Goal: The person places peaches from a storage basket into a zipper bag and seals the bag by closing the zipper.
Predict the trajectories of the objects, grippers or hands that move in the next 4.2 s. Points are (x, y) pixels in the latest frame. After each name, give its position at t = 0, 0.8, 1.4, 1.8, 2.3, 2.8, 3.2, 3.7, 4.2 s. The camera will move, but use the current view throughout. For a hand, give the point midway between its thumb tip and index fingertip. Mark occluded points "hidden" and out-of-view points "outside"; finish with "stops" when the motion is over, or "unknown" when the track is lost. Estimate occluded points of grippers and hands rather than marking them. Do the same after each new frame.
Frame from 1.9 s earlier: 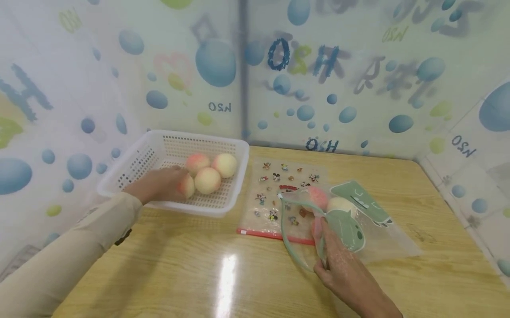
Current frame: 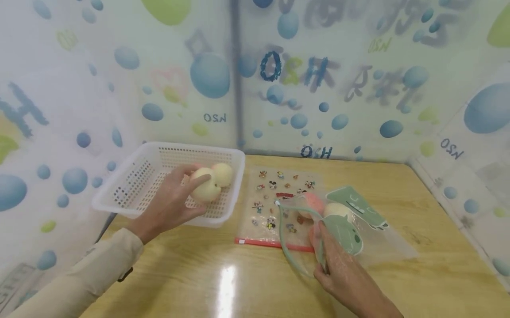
yellow-pink peach: (205, 185) (276, 217) (287, 229) (290, 235) (296, 232) (300, 225) (304, 222) (358, 243) (358, 243)
left hand: (203, 192) (271, 227) (283, 239) (288, 244) (291, 241) (291, 236) (297, 245) (301, 243) (276, 245)

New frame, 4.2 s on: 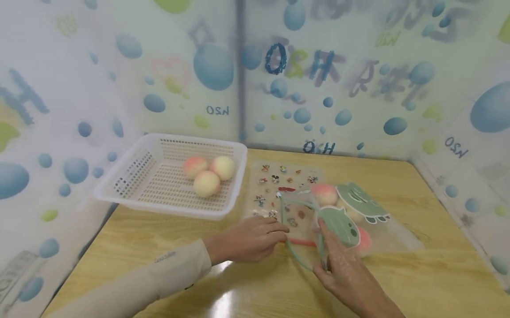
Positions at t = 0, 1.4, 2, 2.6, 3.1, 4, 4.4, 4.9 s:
left hand: (277, 240) (238, 197) (214, 177) (210, 180) (210, 183) (207, 184) (208, 182) (212, 178)

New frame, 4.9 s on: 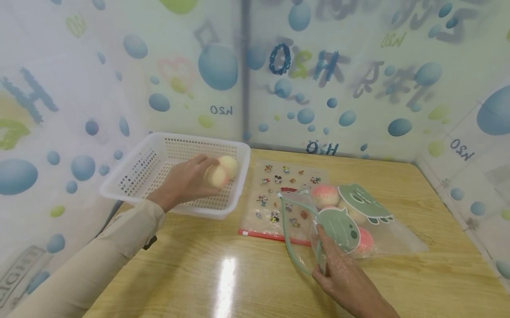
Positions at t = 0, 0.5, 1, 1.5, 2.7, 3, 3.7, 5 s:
yellow-pink peach: (216, 177) (220, 174) (229, 175) (248, 188) (299, 228) (303, 228) (304, 215) (355, 242)
left hand: (215, 178) (218, 176) (229, 179) (247, 191) (292, 233) (290, 239) (288, 231) (274, 198)

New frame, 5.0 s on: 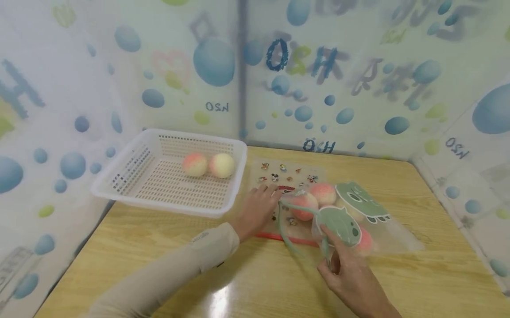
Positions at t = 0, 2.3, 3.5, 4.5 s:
clear zipper bag with green cartoon print: (343, 224) (371, 248) (370, 256) (382, 258)
left hand: (271, 197) (338, 200) (322, 212) (332, 211)
right hand: (318, 245) (369, 228) (334, 220) (333, 219)

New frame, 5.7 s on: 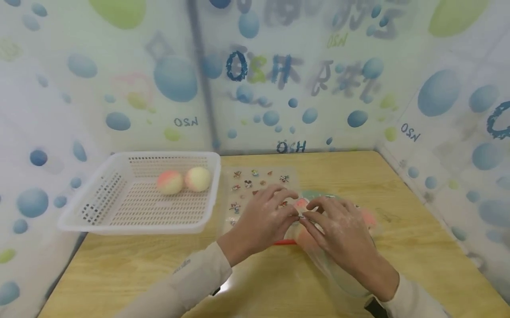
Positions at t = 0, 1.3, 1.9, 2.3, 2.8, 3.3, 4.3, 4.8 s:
clear zipper bag with green cartoon print: (334, 238) (328, 233) stops
left hand: (294, 214) (292, 214) (293, 214) (290, 212) (286, 211) (281, 209) (302, 220) (307, 223)
right hand: (300, 219) (301, 224) (300, 223) (305, 226) (307, 227) (311, 230) (314, 233) (315, 233)

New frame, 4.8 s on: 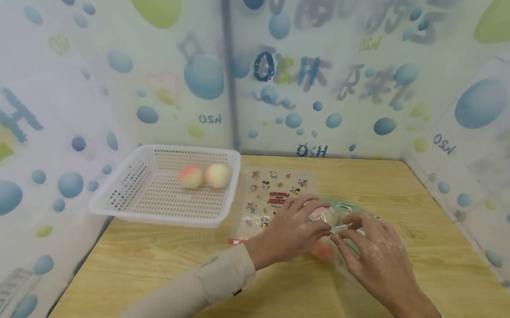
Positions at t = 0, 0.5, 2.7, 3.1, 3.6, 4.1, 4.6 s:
clear zipper bag with green cartoon print: (344, 238) (344, 240) (339, 253) (339, 251) (348, 243) (354, 235) (363, 228)
right hand: (333, 241) (336, 242) (320, 237) (309, 252) (318, 253) (334, 240) (344, 232)

